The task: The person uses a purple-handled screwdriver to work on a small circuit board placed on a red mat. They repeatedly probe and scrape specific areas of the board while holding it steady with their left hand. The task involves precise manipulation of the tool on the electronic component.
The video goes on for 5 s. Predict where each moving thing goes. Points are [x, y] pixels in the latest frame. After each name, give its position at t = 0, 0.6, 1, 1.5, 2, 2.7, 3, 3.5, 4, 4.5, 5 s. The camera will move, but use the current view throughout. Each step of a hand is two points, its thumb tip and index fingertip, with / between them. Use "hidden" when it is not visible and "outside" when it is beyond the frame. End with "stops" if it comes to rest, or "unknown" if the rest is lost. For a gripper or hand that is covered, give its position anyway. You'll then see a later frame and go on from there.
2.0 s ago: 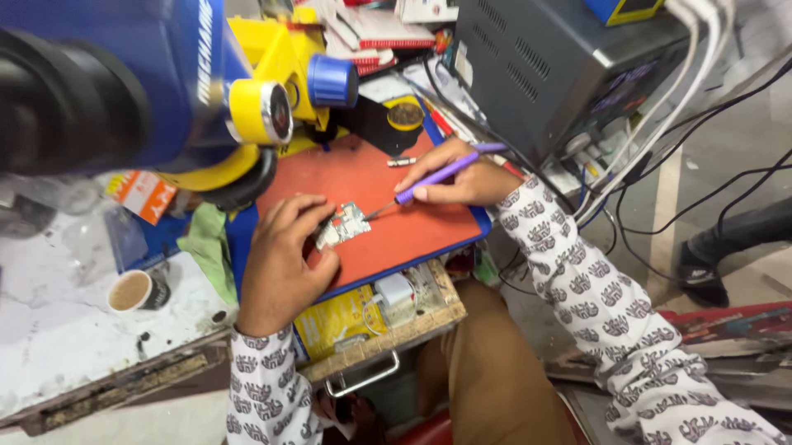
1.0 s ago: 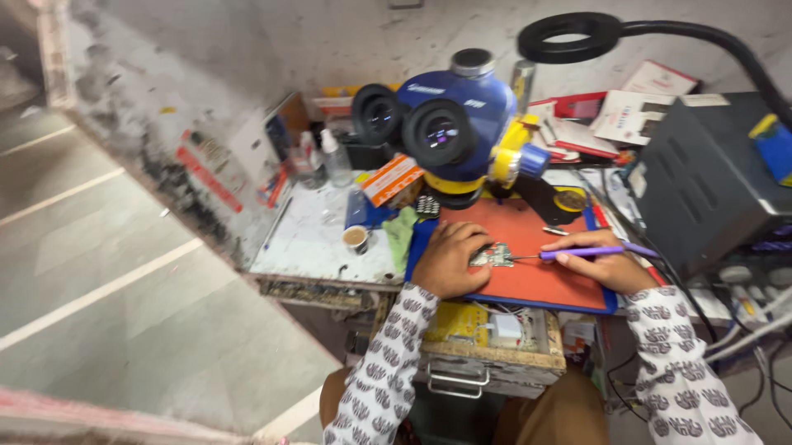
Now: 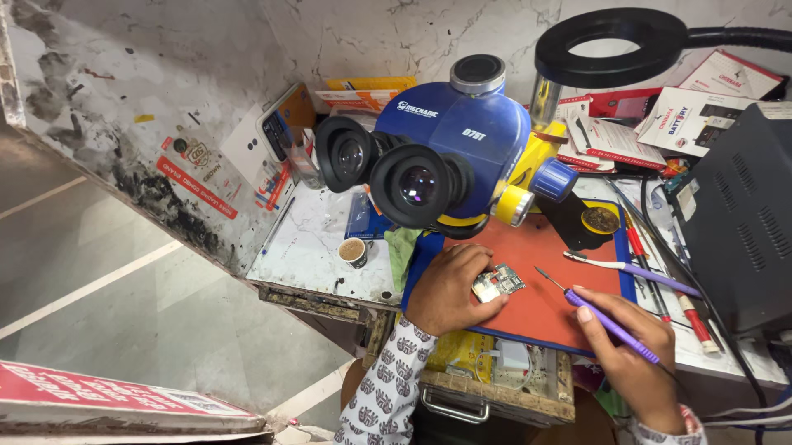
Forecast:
purple-handled pointed tool: [600, 318] [597, 315] [624, 322] [608, 327] [602, 326] [598, 317] [592, 319] [590, 318] stops
small circuit board: [497, 283] [502, 295] [504, 298] [503, 298] [499, 300] [500, 298] [502, 297] [503, 298] [503, 298] [504, 302] [496, 303]
left hand: [504, 300]/[488, 268] [505, 301]/[485, 283] [505, 332]/[492, 290] [503, 329]/[493, 289] [502, 329]/[492, 285] [504, 324]/[502, 262] [506, 323]/[504, 263] [506, 322]/[503, 267] [506, 323]/[504, 269] [504, 328]/[505, 275] [498, 329]/[499, 278]
right hand: [581, 310]/[580, 288] [580, 312]/[581, 281] [607, 318]/[602, 296] [586, 321]/[581, 302] [583, 320]/[577, 302] [580, 315]/[575, 299] [572, 318]/[566, 302] stops

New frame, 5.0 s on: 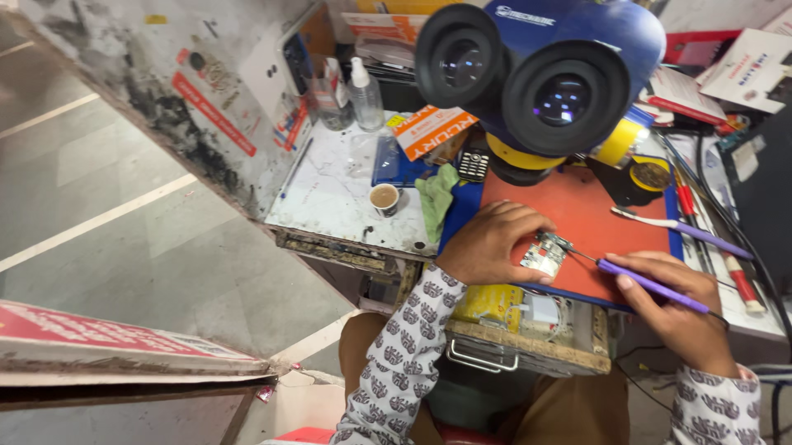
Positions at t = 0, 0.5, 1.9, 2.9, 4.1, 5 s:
small circuit board: [544, 256] [545, 252] [546, 253] [563, 251] [554, 244] [558, 260]
left hand: [545, 282]/[550, 230] [546, 279]/[549, 232] [544, 274]/[551, 231] [556, 276]/[565, 232] [555, 269]/[549, 231] [554, 287]/[549, 251]

